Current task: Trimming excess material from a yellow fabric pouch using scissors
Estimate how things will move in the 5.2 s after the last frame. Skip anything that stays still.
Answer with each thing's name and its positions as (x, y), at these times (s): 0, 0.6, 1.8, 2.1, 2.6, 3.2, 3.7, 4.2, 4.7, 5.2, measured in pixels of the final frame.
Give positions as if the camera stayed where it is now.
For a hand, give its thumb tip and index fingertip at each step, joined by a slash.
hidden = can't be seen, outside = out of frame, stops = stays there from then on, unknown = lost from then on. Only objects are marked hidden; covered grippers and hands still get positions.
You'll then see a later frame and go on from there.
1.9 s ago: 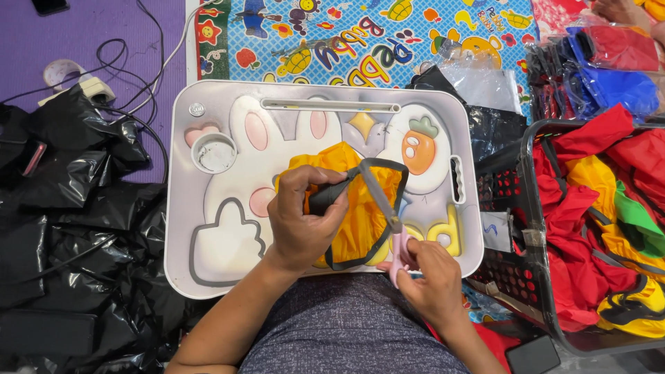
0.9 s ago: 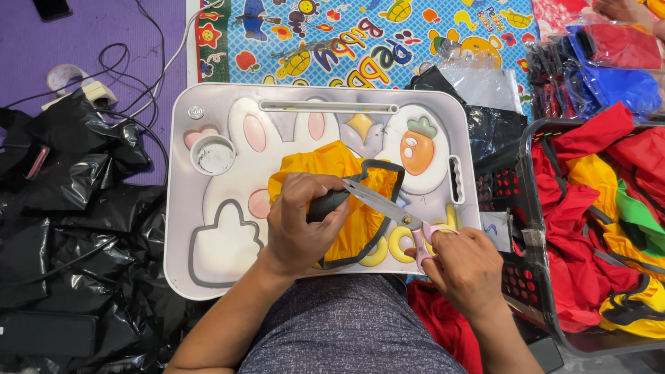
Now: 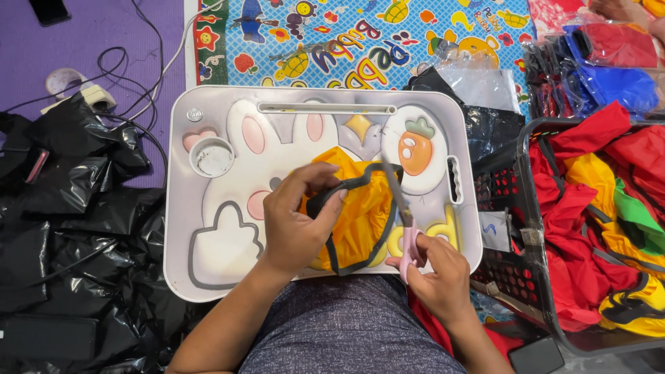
yellow fabric pouch with dark trim: (350, 208) (350, 212) (349, 212) (349, 212) (348, 212) (346, 211) (344, 206) (341, 202) (340, 200) (337, 191)
pink-handled scissors: (406, 216) (392, 225) (432, 212) (408, 220) (400, 221) (402, 225) (389, 229) (383, 229) (384, 224) (377, 230)
left hand: (341, 193)/(334, 171) (333, 190)/(328, 166) (328, 189)/(339, 183) (337, 193)/(333, 175) (337, 197)/(326, 175) (333, 191)/(318, 173) (329, 188)/(311, 175) (324, 186)/(308, 175) (326, 181)/(320, 166) (326, 183)/(317, 178)
right hand: (393, 257)/(412, 249) (392, 265)/(414, 250) (426, 260)/(441, 250) (412, 265)/(430, 248) (407, 261)/(429, 251) (402, 266)/(425, 253) (403, 273)/(412, 271) (390, 270)/(406, 271) (380, 265)/(405, 267) (373, 270)/(399, 279)

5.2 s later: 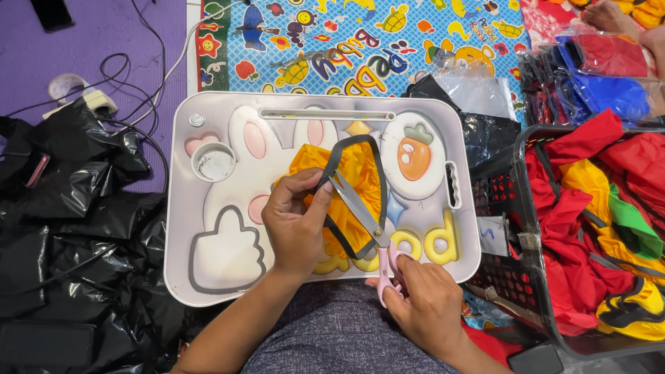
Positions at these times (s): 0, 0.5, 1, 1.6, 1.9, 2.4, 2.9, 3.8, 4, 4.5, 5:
pink-handled scissors: (377, 234) (377, 227) (381, 215) (400, 218) (408, 212) (421, 209) (416, 212) (409, 220) (402, 223) (399, 224) (417, 219)
left hand: (327, 187)/(319, 183) (331, 186)/(322, 180) (329, 189)/(324, 179) (330, 187)/(329, 179) (332, 189)/(335, 181) (330, 183)/(338, 181) (330, 186)/(338, 185) (340, 189)/(335, 179) (340, 188)/(334, 180) (340, 191)/(333, 184) (339, 188)/(330, 185)
right hand: (374, 273)/(400, 283) (370, 267)/(400, 278) (381, 253)/(402, 266) (405, 253)/(424, 244) (422, 240)/(439, 228) (432, 242)/(444, 228) (439, 237)/(450, 224) (419, 255)/(437, 244) (406, 261)/(428, 256) (398, 261)/(426, 265) (407, 262)/(431, 247)

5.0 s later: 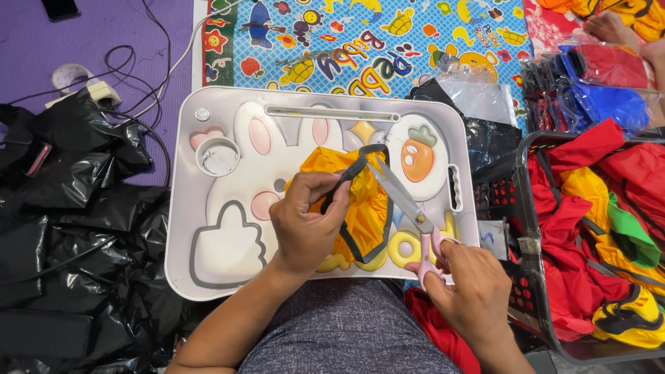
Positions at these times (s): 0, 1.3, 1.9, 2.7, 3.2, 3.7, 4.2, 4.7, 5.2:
pink-handled scissors: (420, 219) (408, 222) (404, 222) (409, 223) (421, 216) (424, 217) (420, 216) (422, 217) (415, 217)
left hand: (345, 185)/(336, 181) (345, 186)/(331, 169) (344, 187)/(329, 170) (340, 185)/(329, 170) (337, 183)/(339, 172) stops
right hand: (409, 262)/(433, 247) (409, 262)/(434, 249) (410, 263)/(434, 269) (408, 265)/(436, 264) (437, 248)/(455, 242) (443, 248)/(461, 246) (441, 247)/(458, 237) (431, 254)/(444, 248) (417, 254)/(441, 263)

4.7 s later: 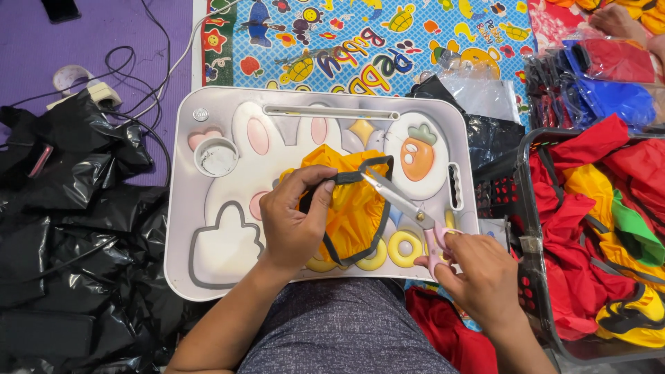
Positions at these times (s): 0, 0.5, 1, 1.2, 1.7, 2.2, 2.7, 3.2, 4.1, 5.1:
yellow fabric pouch with dark trim: (347, 206) (346, 204) (348, 204) (349, 204) (349, 205) (350, 205) (350, 204) (337, 194) (342, 199) (335, 197)
pink-handled scissors: (420, 216) (413, 216) (435, 211) (431, 210) (394, 126) (425, 129) (392, 142) (354, 156) (406, 225) (415, 226)
left hand: (328, 184)/(332, 173) (329, 185)/(333, 175) (328, 186)/(338, 173) (351, 189)/(350, 181) (353, 194)/(356, 181) (355, 188)/(366, 162) (361, 188)/(362, 179) (357, 188)/(356, 182) (338, 189)/(343, 185) (341, 196)/(343, 194)
right hand: (430, 253)/(442, 247) (415, 253)/(439, 262) (415, 262)/(424, 250) (403, 258)/(416, 241) (363, 190)/(376, 174) (379, 188)/(397, 173) (376, 188)/(387, 181) (377, 188)/(377, 181) (411, 268)/(423, 249) (435, 263)/(445, 250)

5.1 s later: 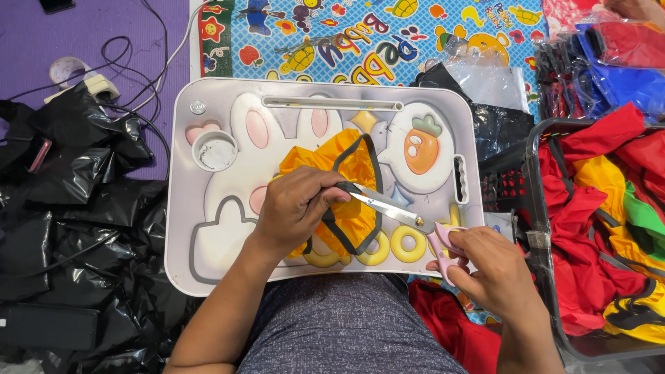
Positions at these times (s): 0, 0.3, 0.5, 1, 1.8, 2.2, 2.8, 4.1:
yellow fabric pouch with dark trim: (336, 193) (337, 193) (337, 193) (336, 193) (321, 180) (319, 178) stops
pink-handled scissors: (419, 221) (417, 222) (416, 222) (430, 225) (407, 229) (399, 229) (399, 227) (392, 232)
left hand: (341, 192)/(344, 190) (342, 193)/(346, 190) (341, 194)/(346, 189) (341, 193)/(342, 191) (349, 189)/(337, 181) (346, 185)/(332, 178) (343, 184)/(330, 177) (336, 179)/(325, 172)
right hand: (439, 260)/(450, 246) (434, 260)/(447, 245) (436, 261)/(446, 245) (446, 265)/(458, 254) (427, 274)/(433, 258) (415, 276)/(421, 262) (419, 274)/(423, 257) (398, 277)/(409, 265)

